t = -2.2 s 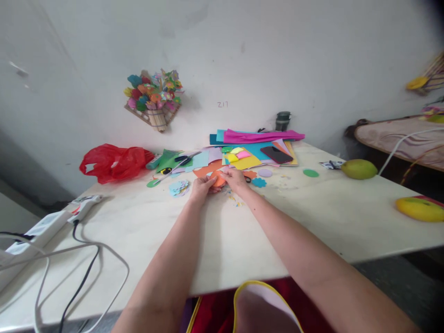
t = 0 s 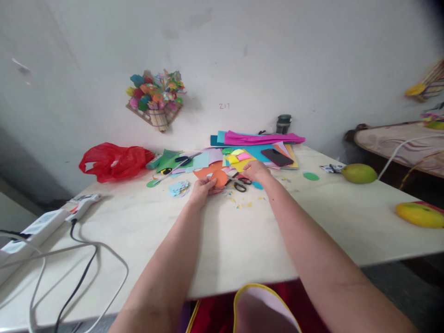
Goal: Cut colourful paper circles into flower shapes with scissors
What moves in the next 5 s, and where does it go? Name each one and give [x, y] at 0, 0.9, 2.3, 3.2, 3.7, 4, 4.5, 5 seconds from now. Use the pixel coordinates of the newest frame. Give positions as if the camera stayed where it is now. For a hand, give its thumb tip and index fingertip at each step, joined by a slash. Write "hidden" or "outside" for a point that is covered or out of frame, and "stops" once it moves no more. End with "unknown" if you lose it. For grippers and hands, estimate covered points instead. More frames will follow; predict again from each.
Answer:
blue paper flower: [257, 185] [260, 183] [231, 174] [228, 175] [233, 170] [227, 171] [225, 178] [224, 178]
left hand: [221, 178]/[216, 182] [221, 180]/[217, 183] [220, 180]/[217, 173] [218, 183]/[220, 173] [222, 179]/[217, 182] stops
right hand: [241, 175]/[243, 175] [257, 187]/[262, 184] [229, 174]/[233, 175] [226, 177]/[231, 178] [230, 171]/[234, 172] [227, 171]/[230, 173] [222, 179]/[232, 183] [222, 180]/[227, 180]

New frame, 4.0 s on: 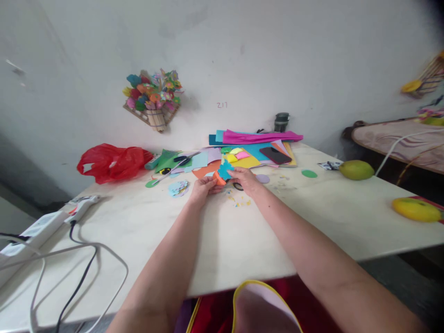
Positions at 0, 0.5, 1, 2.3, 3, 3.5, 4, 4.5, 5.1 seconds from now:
blue paper flower: [225, 170] [223, 177] stops
right hand: [226, 170]/[228, 172] [221, 178]/[230, 182] [221, 179]/[226, 179] [224, 177]/[231, 181] [222, 177]/[231, 182] stops

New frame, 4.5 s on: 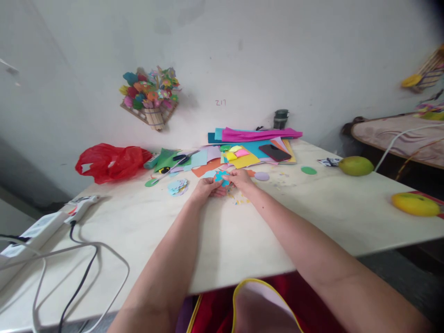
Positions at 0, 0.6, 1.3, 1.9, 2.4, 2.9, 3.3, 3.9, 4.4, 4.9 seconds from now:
blue paper flower: [222, 179] [222, 178] [222, 179] [223, 179] [222, 180] [222, 177] [220, 174] [217, 174] [213, 172] [210, 172]
left hand: [225, 180]/[223, 186] [225, 180]/[223, 186] [224, 180]/[223, 185] [224, 180]/[223, 184] [224, 180]/[223, 183] [224, 178]/[222, 181] [225, 176]/[224, 177] [221, 174]/[221, 176] [218, 172]/[217, 174] [214, 171]/[213, 173]
right hand: [220, 176]/[230, 180] [220, 176]/[229, 181] [219, 175]/[229, 181] [222, 171]/[228, 178] [221, 177]/[230, 180] [221, 175]/[227, 178] [220, 173]/[228, 177] [228, 170]/[228, 174] [240, 181]/[235, 177] [247, 184]/[242, 183]

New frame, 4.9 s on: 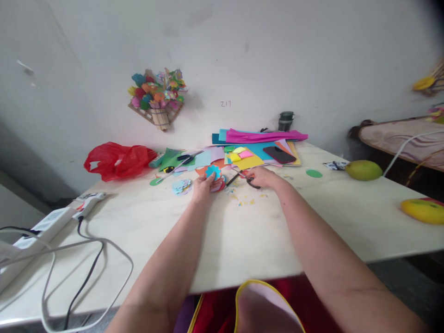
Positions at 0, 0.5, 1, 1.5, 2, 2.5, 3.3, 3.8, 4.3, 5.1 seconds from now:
black-handled scissors: [245, 177] [238, 179] [232, 182] stops
right hand: [251, 185]/[246, 184] [231, 181]/[238, 184] [221, 183]/[230, 187] [220, 182]/[228, 186] stops

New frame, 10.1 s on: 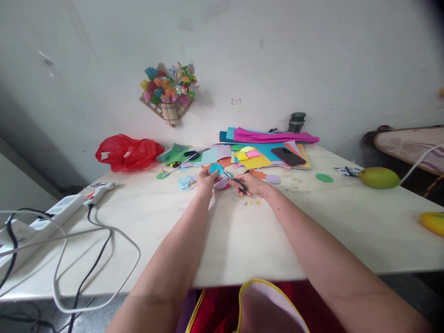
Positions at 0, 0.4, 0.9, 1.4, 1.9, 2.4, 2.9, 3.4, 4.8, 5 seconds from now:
blue paper flower: [216, 170] [217, 170] [217, 170] [217, 169] [217, 169] [215, 168] [219, 169] [230, 173] [229, 171] [227, 171]
black-handled scissors: [237, 180] [237, 180] [238, 180] [237, 179] [237, 180] [237, 179] [241, 171] [244, 167] hidden [242, 167]
left hand: [222, 168]/[215, 172] [223, 168]/[215, 171] [223, 168]/[215, 168] [224, 168]/[214, 168] [224, 168]/[214, 168] [222, 166]/[212, 167] [224, 167]/[215, 167] [236, 173]/[226, 171] [234, 175]/[229, 175] [232, 174]/[228, 175]
right hand: [225, 184]/[234, 186] [226, 183]/[235, 186] [225, 184]/[236, 185] [227, 183]/[236, 185] [228, 184]/[234, 186] [229, 182]/[232, 185] [232, 176]/[237, 174] [234, 171]/[239, 166] unknown

